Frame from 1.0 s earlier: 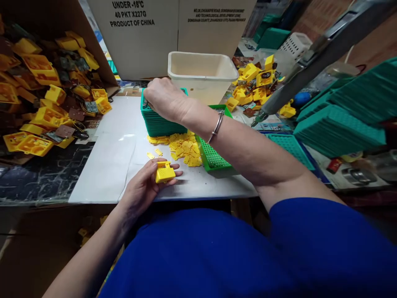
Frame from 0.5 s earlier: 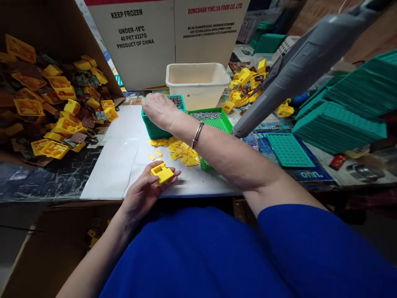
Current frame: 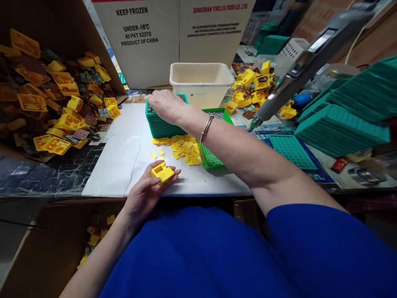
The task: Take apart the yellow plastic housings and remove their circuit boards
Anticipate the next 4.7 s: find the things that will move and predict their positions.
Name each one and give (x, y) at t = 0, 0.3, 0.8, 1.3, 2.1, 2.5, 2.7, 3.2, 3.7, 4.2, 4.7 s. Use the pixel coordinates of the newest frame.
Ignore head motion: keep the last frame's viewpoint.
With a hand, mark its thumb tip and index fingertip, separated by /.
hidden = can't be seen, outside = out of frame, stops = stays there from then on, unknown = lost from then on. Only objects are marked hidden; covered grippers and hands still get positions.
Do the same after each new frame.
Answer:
yellow plastic housing: (163, 173) (157, 170) (161, 170) (162, 168) (162, 175) (154, 181) (154, 180) (162, 175) (172, 175) (175, 177) (177, 174)
small yellow battery cover: hidden hidden hidden hidden hidden hidden hidden (171, 165) (182, 166) (183, 173) (180, 171)
left hand: (162, 178)/(163, 163) (162, 177)/(156, 159) (174, 174)/(160, 157) (174, 175)/(161, 157) (172, 183)/(167, 165) (155, 175)/(157, 171) (156, 175)/(158, 171) (164, 171)/(163, 166) (174, 169)/(175, 166) (177, 172)/(178, 168) (181, 175)/(180, 166)

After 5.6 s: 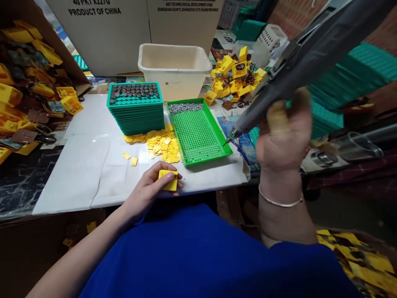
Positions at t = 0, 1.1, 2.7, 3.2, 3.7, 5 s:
grey electric screwdriver: (304, 66) (229, 82) (214, 111) (229, 100) stops
yellow plastic housing: (168, 180) (169, 172) hidden hidden hidden hidden
yellow plastic housing: hidden hidden hidden (55, 161) (104, 187) hidden
yellow plastic housing: hidden hidden hidden hidden (67, 173) (53, 128)
tangle of yellow housings and wired boards: hidden hidden outside (10, 153) (28, 164) (28, 164)
left hand: (175, 173)/(175, 173) (172, 168)/(174, 163) (29, 179)/(16, 172) (52, 173)/(44, 166) (98, 196)/(89, 198) unknown
right hand: (268, 105)/(252, 97) (193, 110)/(191, 117) (203, 114)/(203, 117) unknown

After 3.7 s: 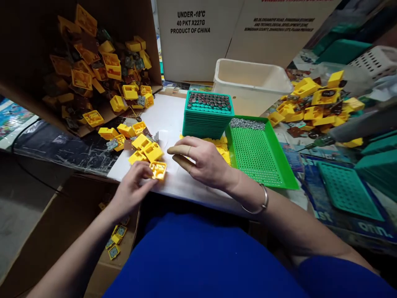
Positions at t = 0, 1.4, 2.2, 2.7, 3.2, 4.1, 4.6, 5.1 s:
yellow plastic housing: (158, 171) hidden (114, 111) (74, 93) (94, 101) (118, 100) stops
yellow plastic housing: hidden (147, 138) (147, 138) (147, 138) (152, 139) (183, 163) (176, 174) (194, 186)
yellow plastic housing: (153, 151) (143, 113) (150, 118) (147, 102) (153, 137) stops
small wired circuit board: hidden hidden hidden hidden hidden (188, 170) (192, 169) (197, 168)
right hand: (174, 157)/(166, 156) (138, 118)/(135, 108) (146, 108)/(138, 102) (146, 96)/(143, 86) (165, 138)/(156, 135) (208, 181)/(197, 180) (206, 194)/(206, 194) (210, 186)/(206, 183)

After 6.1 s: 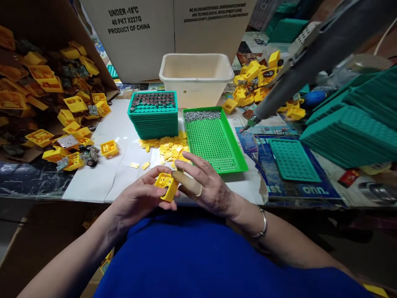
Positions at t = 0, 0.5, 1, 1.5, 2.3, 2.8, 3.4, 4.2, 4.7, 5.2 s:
grey electric screwdriver: (304, 62) (304, 62) (304, 62) (304, 62) (304, 62) (304, 62) (304, 62) (266, 87) (266, 96) (263, 101)
yellow plastic housing: (166, 186) (194, 186) (138, 155) (142, 149) (150, 176) (157, 176) (158, 176) (185, 178) stops
small wired circuit board: hidden hidden (161, 169) (159, 174) (157, 180) (162, 179) (163, 178) (183, 179) stops
left hand: (167, 193)/(171, 175) (188, 195)/(194, 179) (155, 170)/(160, 154) (154, 161)/(159, 150) (158, 177)/(165, 167) (160, 178)/(169, 166) (165, 177)/(171, 166) (184, 178)/(187, 171) stops
right hand: (182, 187)/(173, 177) (202, 185)/(195, 178) (156, 170)/(144, 157) (151, 170)/(138, 168) (160, 179)/(157, 177) (165, 174)/(158, 172) (166, 178)/(165, 179) (212, 126)/(209, 132) (209, 127)/(201, 127) (203, 130)/(198, 131)

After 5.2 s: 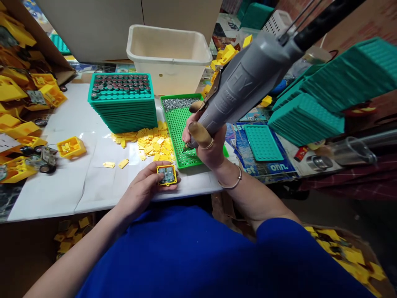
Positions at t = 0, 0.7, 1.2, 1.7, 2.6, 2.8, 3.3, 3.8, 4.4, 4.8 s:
grey electric screwdriver: (242, 87) (260, 93) (284, 62) (310, 29) stops
yellow plastic housing: (166, 175) (167, 176) (167, 178) (133, 182) (140, 180) (139, 182) (129, 177) (127, 176) (133, 176) (133, 179)
left hand: (168, 174)/(171, 165) (167, 175)/(172, 164) (170, 175)/(172, 167) (137, 171)/(142, 169) (134, 171)/(141, 166) (134, 177)/(140, 168) (141, 183)/(126, 161) (141, 185)/(124, 160) unknown
right hand: (184, 120)/(179, 122) (156, 146)/(153, 140) unknown

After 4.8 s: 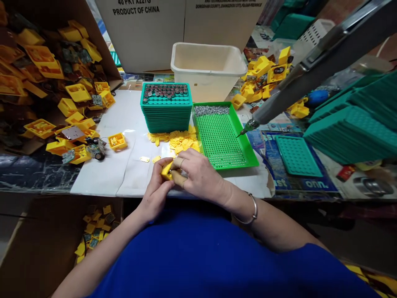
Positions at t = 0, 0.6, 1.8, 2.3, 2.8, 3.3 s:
grey electric screwdriver: (316, 68) (316, 68) (316, 68) (316, 68) (316, 68) (359, 48)
yellow plastic housing: (167, 171) (135, 191) (180, 183) (183, 177) (186, 178) (196, 173)
small yellow battery cover: (156, 159) (154, 161) (192, 183) (185, 174) hidden hidden
left hand: (176, 180)/(172, 161) (136, 183)/(139, 178) (182, 175)/(185, 173) (190, 180)/(192, 169) (190, 187)/(197, 176) (204, 165)/(200, 167)
right hand: (171, 172)/(172, 175) (157, 161)/(156, 162) (196, 192)/(191, 187) (188, 176)/(184, 171) (182, 180)/(184, 173) (306, 78)/(297, 75)

